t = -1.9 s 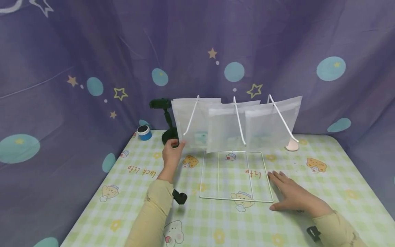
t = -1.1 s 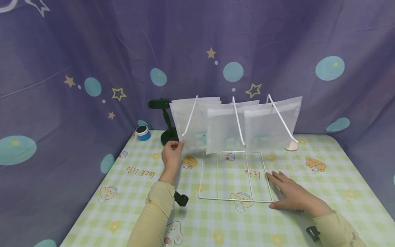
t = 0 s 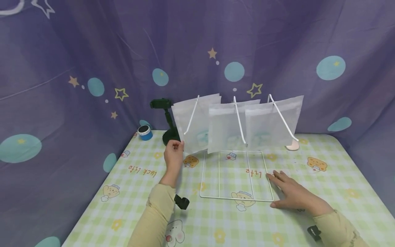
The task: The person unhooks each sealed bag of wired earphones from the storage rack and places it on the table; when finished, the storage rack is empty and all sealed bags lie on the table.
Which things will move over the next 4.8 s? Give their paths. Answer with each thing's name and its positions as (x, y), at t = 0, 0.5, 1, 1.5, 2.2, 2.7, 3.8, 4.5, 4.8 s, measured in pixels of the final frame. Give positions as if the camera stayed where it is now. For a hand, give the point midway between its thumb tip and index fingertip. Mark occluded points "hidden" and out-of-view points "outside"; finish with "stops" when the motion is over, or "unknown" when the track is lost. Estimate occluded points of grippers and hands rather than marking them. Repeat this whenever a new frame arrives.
translucent sealed bag with teal earphones: (196, 124) (197, 124) (196, 125) (194, 128) (187, 144) (183, 160) (145, 165) (170, 171) (178, 172)
left hand: (177, 143) (183, 141) (187, 141) (181, 143) (169, 160) (159, 176) (126, 177) (151, 178) (156, 177)

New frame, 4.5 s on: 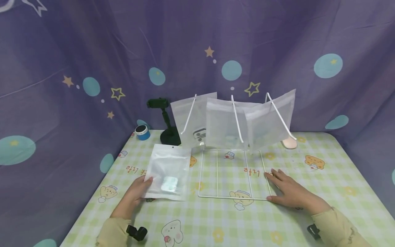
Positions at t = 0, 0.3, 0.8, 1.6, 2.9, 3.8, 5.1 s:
translucent sealed bag with teal earphones: (168, 172) (176, 172) (184, 172) (190, 175) stops
translucent sealed bag with black earphones: (194, 122) (194, 122) (194, 122) (194, 122) (196, 124) (195, 139) (156, 157)
left hand: (148, 178) (154, 177) (159, 175) (168, 155) (180, 143) (177, 159) (142, 179)

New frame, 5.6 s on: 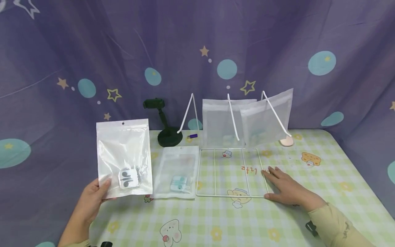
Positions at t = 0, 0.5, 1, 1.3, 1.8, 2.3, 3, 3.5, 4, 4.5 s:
translucent sealed bag with black earphones: (125, 158) (131, 173) (138, 175) stops
left hand: (108, 179) (110, 185) (115, 186) (113, 184) (146, 172) (194, 184) (199, 185) stops

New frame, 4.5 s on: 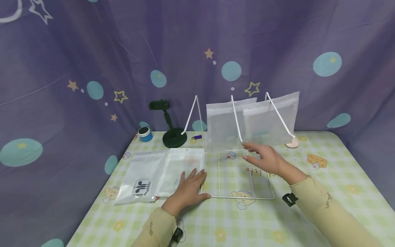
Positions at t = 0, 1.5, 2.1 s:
translucent sealed bag with pale blue earphones: (230, 126) (233, 124) (235, 136)
right hand: (239, 151) (237, 147) (251, 158)

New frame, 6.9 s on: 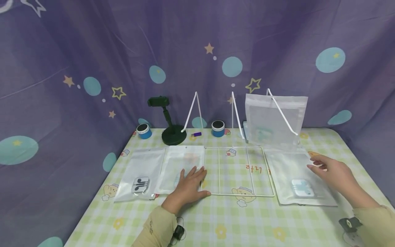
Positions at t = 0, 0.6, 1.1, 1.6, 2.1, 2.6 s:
translucent sealed bag with green earphones: (275, 122) (275, 122) (274, 122) (277, 126) (282, 136) hidden
right hand: (304, 163) (287, 140) (283, 142) (288, 145) (294, 155) unknown

